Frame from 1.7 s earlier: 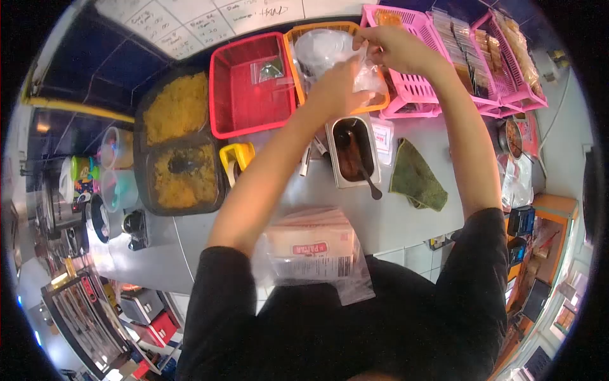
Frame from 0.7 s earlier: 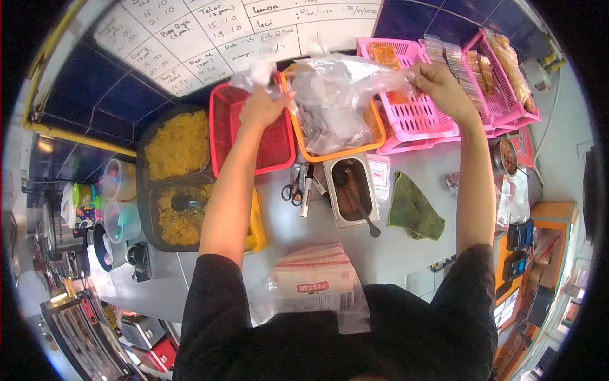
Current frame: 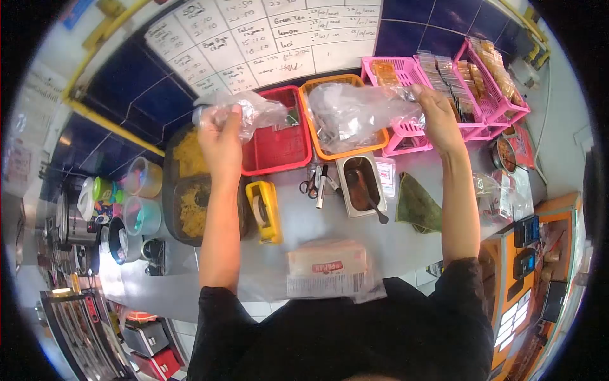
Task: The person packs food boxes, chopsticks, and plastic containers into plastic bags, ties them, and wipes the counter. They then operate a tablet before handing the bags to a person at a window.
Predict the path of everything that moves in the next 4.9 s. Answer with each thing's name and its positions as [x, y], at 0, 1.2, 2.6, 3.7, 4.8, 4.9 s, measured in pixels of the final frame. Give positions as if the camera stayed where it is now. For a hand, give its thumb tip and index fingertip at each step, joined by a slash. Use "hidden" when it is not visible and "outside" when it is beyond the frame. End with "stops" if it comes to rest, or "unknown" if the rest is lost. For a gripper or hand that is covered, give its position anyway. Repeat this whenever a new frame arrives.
clear bag of stacked red-and-white food boxes: [329, 270] [329, 270] [328, 274] [323, 283] [310, 271] [310, 270]
crumpled clear plastic piece: [369, 107] [264, 253] hidden hidden hidden hidden
crumpled clear plastic piece: [243, 112] [244, 258] hidden hidden hidden hidden
left hand: [238, 107]/[239, 107] [265, 300]/[275, 274] [327, 313]/[325, 310] [285, 308]/[281, 305] [298, 274]/[306, 275] [304, 278]/[314, 279]
right hand: [415, 87]/[399, 91] [298, 256]/[272, 261] [368, 321]/[373, 300] [283, 284]/[291, 274] [318, 295]/[315, 303] [320, 297]/[316, 305]

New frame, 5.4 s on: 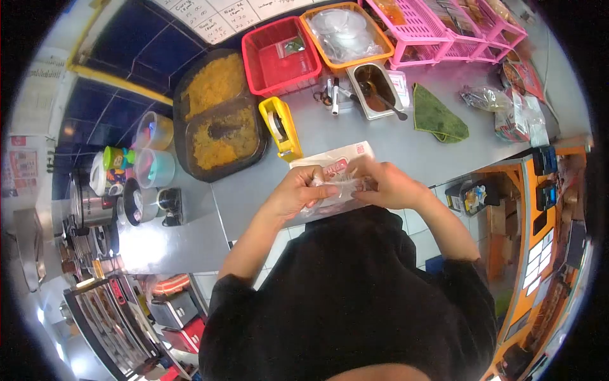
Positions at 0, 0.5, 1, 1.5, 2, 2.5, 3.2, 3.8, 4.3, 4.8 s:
clear bag of stacked red-and-white food boxes: [335, 173] [337, 175] [330, 178] [331, 173] [361, 169] [393, 183] [388, 178] [366, 177] stops
left hand: [333, 184]/[321, 187] [328, 190]/[325, 188] [307, 204]/[302, 197] [345, 200]/[343, 194] [337, 128]/[335, 128] [345, 80]/[339, 82] [333, 85]/[327, 85] [338, 184]/[337, 182] [357, 194]/[358, 199] [369, 204]/[368, 209]
right hand: [358, 194]/[350, 186] [336, 173]/[340, 178] [366, 180]/[366, 171] [350, 181]/[349, 198] [376, 186]/[368, 190] [376, 204]/[375, 200] [389, 188]/[387, 173] [384, 201]/[383, 190] [381, 204]/[382, 198] [389, 198]/[383, 194]

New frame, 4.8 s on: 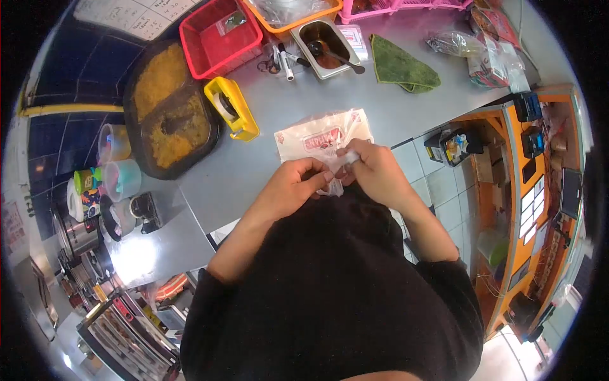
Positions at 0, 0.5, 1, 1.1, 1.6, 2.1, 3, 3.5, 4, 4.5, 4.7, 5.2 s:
clear bag of stacked red-and-white food boxes: [324, 147] [321, 143] [321, 140] [321, 138] [319, 140] [317, 141] [318, 141] [318, 146] [326, 141] [329, 139] [363, 144] [497, 213]
left hand: [330, 174]/[331, 179] [330, 161]/[329, 158] [333, 167]/[328, 162] [331, 165]/[326, 159] [330, 174]/[327, 162] [326, 169]/[324, 158] [328, 170]/[325, 159] [313, 159]/[309, 159] [288, 150]/[280, 140] [322, 155]/[321, 146] [346, 148]/[346, 140] [493, 208]/[497, 204]
right hand: [353, 163]/[346, 160] [347, 159]/[338, 156] [345, 156]/[336, 152] [344, 153]/[336, 150] [342, 149]/[335, 148] [344, 149]/[334, 145] [344, 148]/[331, 142] [347, 154]/[342, 144] [365, 132]/[358, 128] [352, 152]/[343, 143] [375, 184]/[366, 181] [488, 228]/[492, 222]

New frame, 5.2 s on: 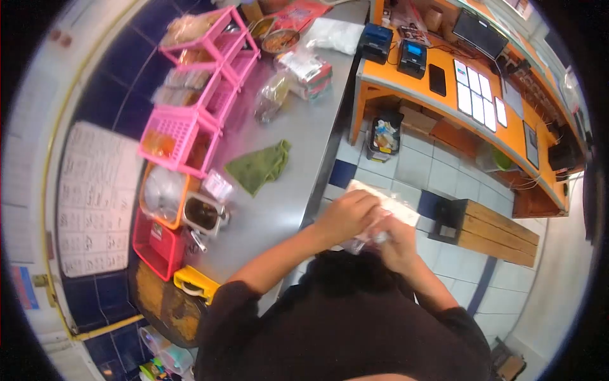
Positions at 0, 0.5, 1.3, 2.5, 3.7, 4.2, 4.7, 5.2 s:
clear bag of stacked red-and-white food boxes: [383, 211] [475, 170] [563, 123] [543, 42] [537, 39] [536, 40] [538, 40] [541, 39]
tied clear bag with a red food box: [306, 74] [306, 74] [329, 47] [421, 17] [511, 7] [519, 44] [505, 49] [488, 37]
left hand: [376, 212]/[376, 204] [369, 80]/[361, 81] [297, 32]/[282, 30] outside unknown
right hand: [384, 234]/[376, 231] [497, 182]/[498, 178] unknown

